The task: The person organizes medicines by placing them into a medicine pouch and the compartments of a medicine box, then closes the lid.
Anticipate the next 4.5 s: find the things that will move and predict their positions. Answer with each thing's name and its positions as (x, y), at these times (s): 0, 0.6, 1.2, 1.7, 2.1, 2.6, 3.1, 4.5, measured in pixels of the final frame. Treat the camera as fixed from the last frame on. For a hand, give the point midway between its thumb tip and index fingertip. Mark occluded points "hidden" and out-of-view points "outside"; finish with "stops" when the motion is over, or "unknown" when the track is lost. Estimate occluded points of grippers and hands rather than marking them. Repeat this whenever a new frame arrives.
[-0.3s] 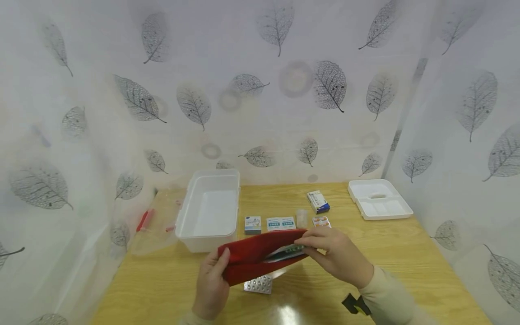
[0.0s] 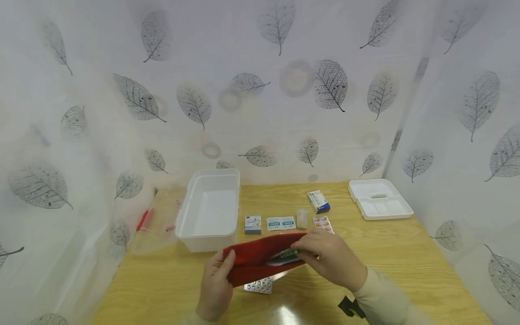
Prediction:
red zippered pouch: (264, 257) (272, 255) (273, 252) (278, 251) (270, 252) (239, 246) (224, 235) (219, 231)
green capsule blister pack: (286, 256) (264, 266) hidden hidden hidden hidden hidden hidden
left hand: (239, 249) (248, 252) (251, 253) (250, 253) (236, 248) (199, 240) (185, 234) (180, 232)
right hand: (293, 254) (266, 268) (261, 275) (263, 278) (258, 271) (291, 242) (289, 249) (268, 284)

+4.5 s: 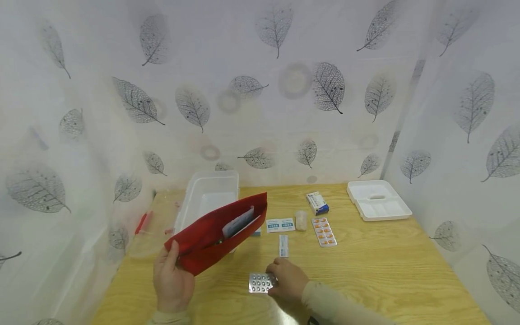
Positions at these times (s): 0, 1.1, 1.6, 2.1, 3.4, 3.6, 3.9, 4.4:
red zippered pouch: (218, 233) (230, 241) (247, 247) (259, 254) (262, 254) (259, 254) (248, 257) (244, 261)
silver pill blister pack: (262, 283) (304, 259) (295, 246) (264, 265) hidden hidden hidden hidden
left hand: (179, 235) (194, 239) (211, 244) (228, 249) (230, 251) (226, 250) (216, 250) (203, 257)
right hand: (267, 286) (310, 257) (306, 249) (272, 260) (259, 271) (257, 265) (267, 249) (309, 200)

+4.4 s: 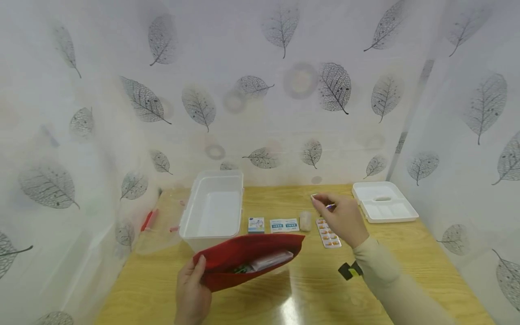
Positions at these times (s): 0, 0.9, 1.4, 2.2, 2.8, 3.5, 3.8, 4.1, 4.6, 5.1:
red zippered pouch: (248, 260) (255, 264) (258, 262) (263, 261) (266, 262) (266, 258) stops
white and dark blue medicine box: (319, 200) (319, 200) (319, 202) (317, 201) (322, 191) (318, 199) (307, 223) (290, 248) (276, 257) (266, 265)
left hand: (208, 255) (214, 257) (219, 253) (224, 252) (226, 253) (230, 246) (231, 246) (233, 246) (239, 247) (239, 249)
right hand: (314, 201) (335, 199) (326, 210) (323, 209) (331, 195) (331, 207) (322, 225) (305, 242) (288, 253) (275, 264)

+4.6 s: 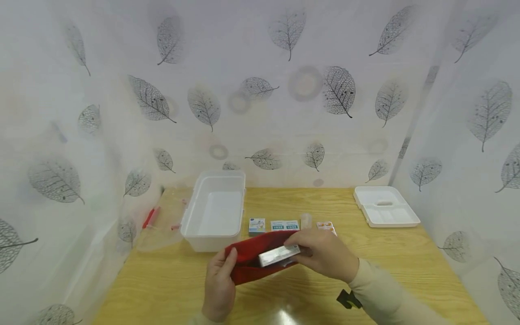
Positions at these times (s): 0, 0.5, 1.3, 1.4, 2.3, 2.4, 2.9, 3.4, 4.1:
red zippered pouch: (264, 256) (268, 257) (269, 261) (266, 261) (216, 264) (215, 265) (219, 268) stops
white and dark blue medicine box: (279, 255) (269, 263) (251, 270) (248, 270) (201, 268) (200, 268) (205, 272) stops
left hand: (241, 246) (241, 248) (233, 251) (228, 250) (173, 252) (172, 252) (179, 255) (181, 254) (183, 254)
right hand: (289, 254) (276, 264) (260, 272) (260, 271) (302, 205) (300, 207) (276, 213) (262, 223) (258, 224)

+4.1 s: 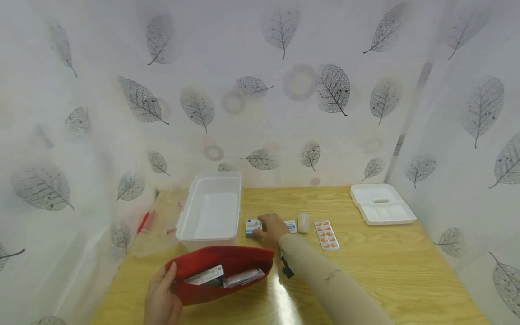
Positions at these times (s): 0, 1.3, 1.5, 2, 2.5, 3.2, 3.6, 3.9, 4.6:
red zippered pouch: (219, 273) (227, 274) (229, 274) (245, 267) (250, 265) (256, 265) (255, 265) (256, 265) (267, 266)
white and dark blue medicine box: (205, 276) (210, 276) (213, 276) (229, 270) (240, 267) (246, 267) (245, 267) (244, 267) (249, 265)
small light blue medicine box: (254, 228) (287, 223) (310, 213) (316, 222) (288, 250) (280, 263) stops
left hand: (179, 260) (185, 259) (188, 258) (206, 252) (218, 249) (225, 249) (221, 249) stops
right hand: (255, 225) (288, 220) (311, 211) (320, 222) (293, 249) (282, 260) (286, 252) (301, 237) (302, 236)

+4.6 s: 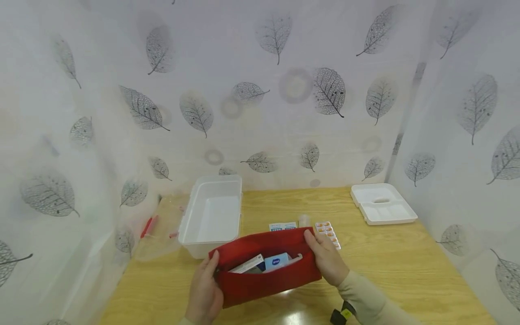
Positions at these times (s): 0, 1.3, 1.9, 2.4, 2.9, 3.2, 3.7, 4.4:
red zippered pouch: (266, 266) (272, 248) (279, 239) (279, 240) (274, 241) (273, 242) (268, 247) (259, 251)
white and dark blue medicine box: (248, 265) (263, 245) (278, 243) (277, 244) (272, 245) (272, 246) hidden hidden
small light blue medicine box: (276, 262) (287, 235) (296, 239) (295, 240) (287, 241) (285, 242) (282, 239) hidden
left hand: (221, 246) (253, 260) (262, 267) (260, 262) (249, 257) (250, 259) (244, 257) (228, 260)
right hand: (300, 236) (273, 254) (248, 265) (253, 262) (251, 266) (255, 266) (261, 263) (270, 256)

